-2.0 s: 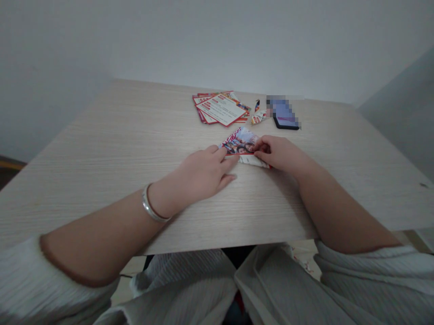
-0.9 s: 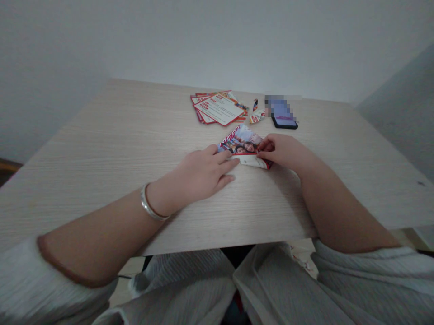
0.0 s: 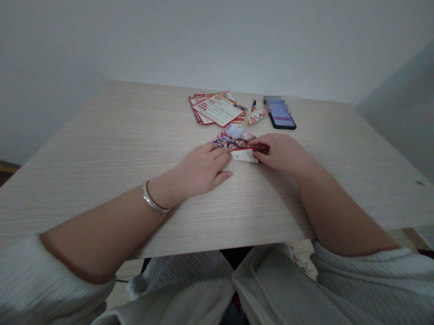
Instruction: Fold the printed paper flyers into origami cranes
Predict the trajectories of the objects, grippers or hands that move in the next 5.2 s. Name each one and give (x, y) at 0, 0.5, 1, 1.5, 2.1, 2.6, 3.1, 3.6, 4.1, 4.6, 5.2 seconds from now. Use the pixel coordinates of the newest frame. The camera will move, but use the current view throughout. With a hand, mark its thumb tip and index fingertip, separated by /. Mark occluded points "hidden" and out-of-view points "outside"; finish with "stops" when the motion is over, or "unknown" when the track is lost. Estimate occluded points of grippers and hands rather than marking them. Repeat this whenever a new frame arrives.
partly folded colorful printed flyer: (237, 143) (237, 142) (235, 142) (232, 141) (232, 139) (231, 139) (232, 140) (233, 143) (232, 145) (230, 144) (229, 146)
left hand: (232, 175)/(231, 160) (233, 174)/(236, 158) (234, 176)/(234, 159) (226, 174)/(224, 164) (223, 172)/(216, 167) (218, 167)/(207, 163) (213, 165)/(202, 165) (210, 164)/(201, 163) (207, 154)/(202, 152) (219, 160)/(220, 158) (214, 159)/(214, 159)
right hand: (255, 153)/(248, 152) (251, 154)/(250, 153) (245, 157)/(243, 157) (241, 160)/(233, 162) (239, 166)/(229, 164) (236, 165)/(222, 160) (246, 165)/(238, 168) (263, 168)/(254, 173) (253, 167)/(256, 174) (240, 161)/(240, 161) (234, 158)/(232, 161)

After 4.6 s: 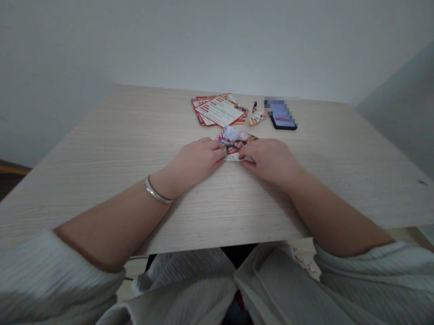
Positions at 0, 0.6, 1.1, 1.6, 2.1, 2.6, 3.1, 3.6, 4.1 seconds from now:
partly folded colorful printed flyer: (234, 144) (232, 145) (249, 142) (233, 142) (233, 143) (228, 140) (225, 140) (224, 154) (224, 155)
left hand: (224, 159)/(224, 157) (219, 158)/(218, 158) (202, 151)/(202, 153) (230, 153)/(221, 154) (221, 151)/(215, 155) (215, 151)/(207, 154) (222, 162)/(228, 162) (229, 174)/(239, 171) (226, 175)/(240, 166)
right hand: (243, 159)/(243, 159) (238, 156)/(236, 159) (260, 151)/(257, 152) (244, 152)/(239, 153) (252, 151)/(246, 150) (266, 144)/(262, 143) (247, 156)/(241, 151) (239, 154)/(237, 142) (247, 173)/(239, 143)

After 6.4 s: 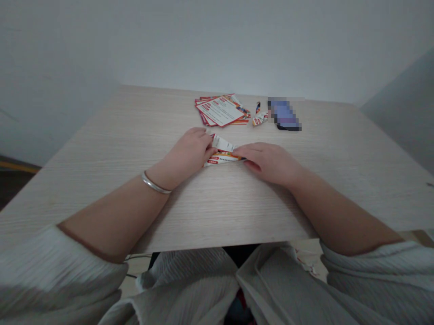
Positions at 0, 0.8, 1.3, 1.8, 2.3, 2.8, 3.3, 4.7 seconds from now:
left hand: (215, 148)/(211, 148) (219, 152)/(217, 153) (220, 161)/(220, 159) (219, 160)/(220, 160) (220, 161)/(217, 159) (223, 162)/(224, 154) (230, 172)/(230, 151) (234, 169)/(235, 155)
right hand: (245, 161)/(230, 156) (242, 160)/(227, 156) (245, 156)/(233, 153) (245, 157)/(239, 158) (245, 156)/(241, 159) (249, 155)/(242, 155) (248, 156)/(241, 157) (257, 156)/(252, 158)

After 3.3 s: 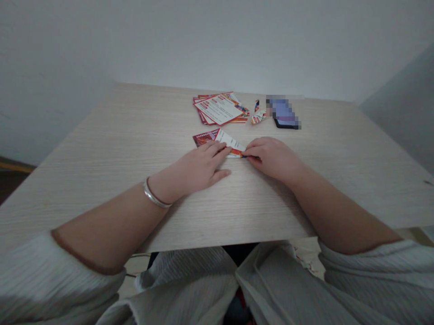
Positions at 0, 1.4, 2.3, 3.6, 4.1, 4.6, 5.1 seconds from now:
right hand: (247, 157)/(240, 157) (257, 156)/(252, 158) (252, 155)/(246, 156) (244, 151)/(247, 156) (245, 152)/(248, 156) (252, 156)/(244, 156) (250, 157)/(244, 156)

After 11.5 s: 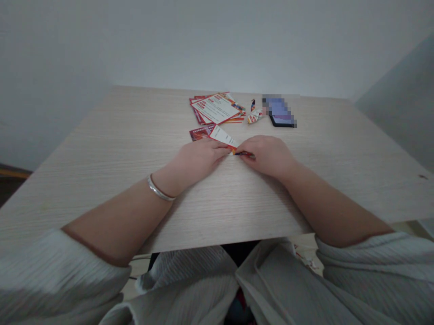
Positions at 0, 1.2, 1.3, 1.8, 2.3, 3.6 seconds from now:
partly folded colorful printed flyer: (215, 137) (207, 139) (206, 138) (208, 140) (208, 134) (225, 141)
left hand: (224, 156)/(229, 154) (224, 153)/(221, 156) (223, 152)/(220, 157) (222, 152)/(219, 155) (225, 155)/(222, 156) (215, 147)/(217, 140)
right hand: (242, 154)/(237, 154) (243, 153)/(240, 154) (246, 153)/(243, 153) (245, 151)/(242, 146) (235, 156)/(233, 159) (257, 150)/(253, 153)

